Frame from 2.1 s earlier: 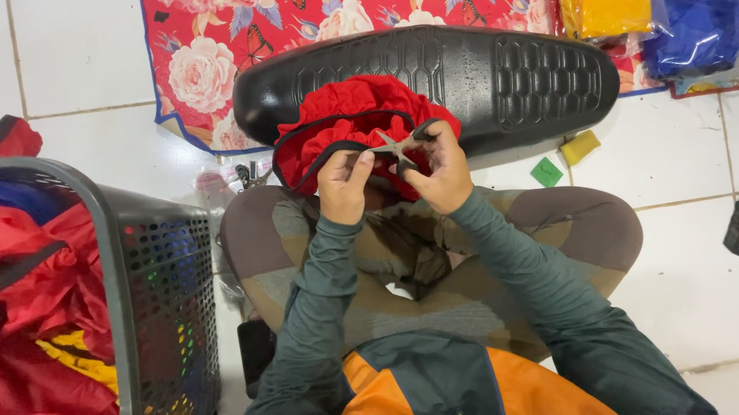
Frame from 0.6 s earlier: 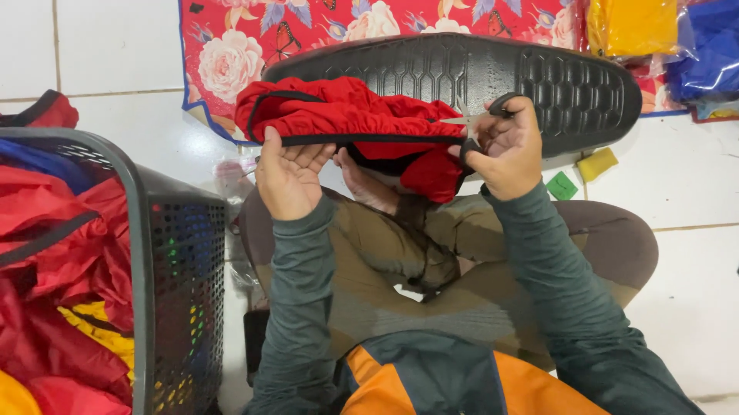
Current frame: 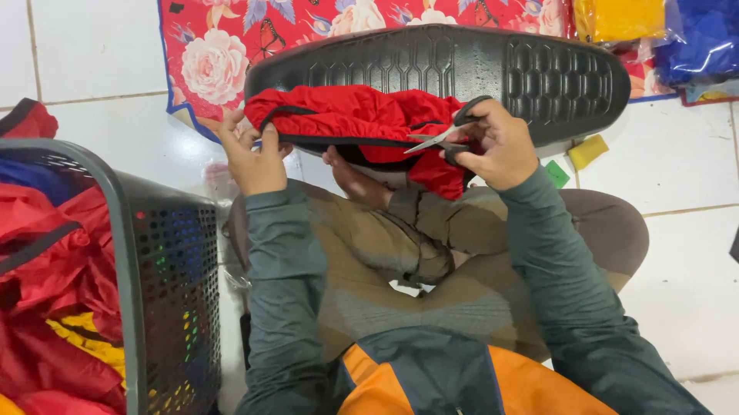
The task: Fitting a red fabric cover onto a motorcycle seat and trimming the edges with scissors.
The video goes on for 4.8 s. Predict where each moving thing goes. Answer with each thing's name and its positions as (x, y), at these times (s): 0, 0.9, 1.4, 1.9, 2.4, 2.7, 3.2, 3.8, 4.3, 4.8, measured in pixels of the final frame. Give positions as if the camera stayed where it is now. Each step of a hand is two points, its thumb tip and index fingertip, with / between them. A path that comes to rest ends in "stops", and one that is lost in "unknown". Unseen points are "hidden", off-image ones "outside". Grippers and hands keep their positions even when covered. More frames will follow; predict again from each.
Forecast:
red fabric seat cover with black trim: (358, 121) (357, 135) (351, 132) (351, 133) (353, 136) (350, 134) (347, 124) (394, 143) (395, 147) (379, 131)
black-handled scissors: (445, 136) (449, 108) (443, 104) (449, 100) (515, 81) (525, 83) stops
left hand: (267, 125)/(243, 111) (258, 134)/(233, 116) (246, 127)/(226, 122) (249, 124)/(235, 121) (245, 129)/(231, 118) (240, 128)/(228, 118) (189, 125)/(175, 112) (214, 150)/(240, 127) (236, 135)/(238, 125) (210, 124)/(210, 91)
right hand: (449, 152)/(461, 117) (466, 116)/(471, 109) (440, 124)/(453, 127) (448, 114)/(455, 117) (507, 97)/(515, 103) (485, 179)/(478, 173) (500, 147)/(502, 130) (563, 129)/(570, 126) (564, 130)/(562, 115) (573, 123)/(574, 103)

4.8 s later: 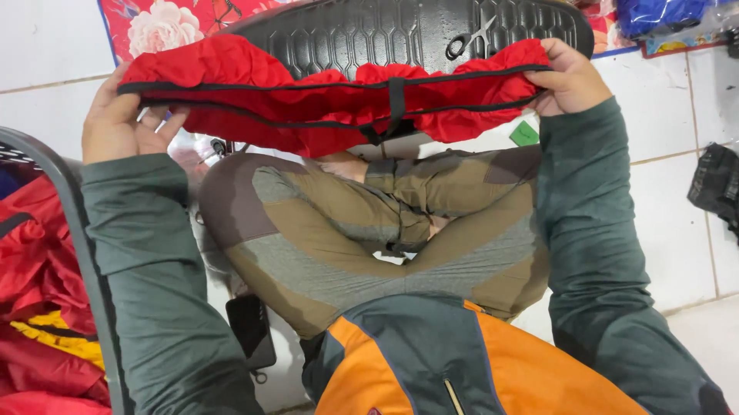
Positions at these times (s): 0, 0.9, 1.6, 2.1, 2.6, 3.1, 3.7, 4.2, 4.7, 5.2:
red fabric seat cover with black trim: (329, 98) (329, 63) (325, 83) (306, 83) (313, 63) (312, 62) (314, 76) (349, 89) (341, 45) (354, 39)
left hand: (135, 102)/(130, 64) (140, 65)/(164, 83) (191, 89)/(200, 96) (176, 109)/(179, 96) (180, 89)/(180, 68) (183, 106)/(177, 95) (178, 99)/(159, 77) (203, 87)/(195, 45) (179, 73)/(176, 55) (368, 104)/(365, 83)
right hand: (533, 76)/(533, 53) (539, 9)/(546, 0) (391, 134)/(402, 128) (354, 132)/(358, 131) (406, 66)/(406, 60) (382, 41)/(393, 42) (464, 78)/(471, 60) (509, 30)/(509, 29) (509, 34)/(516, 19) (487, 34)/(509, 6)

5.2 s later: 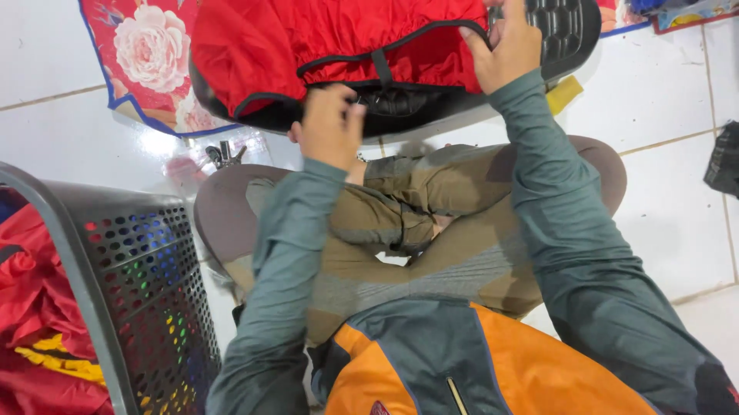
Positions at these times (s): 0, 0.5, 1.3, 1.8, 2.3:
red fabric seat cover with black trim: (335, 44) (341, 56) (336, 59) (339, 68) (325, 53)
left hand: (353, 110)/(349, 89) (373, 74)/(366, 66) (360, 70)/(355, 73) (371, 104)/(363, 106) (346, 34)/(339, 33)
right hand: (472, 31)/(492, 1) (471, 20)/(469, 15) (460, 71)/(490, 60) (484, 55)/(491, 58) (452, 78)/(463, 81)

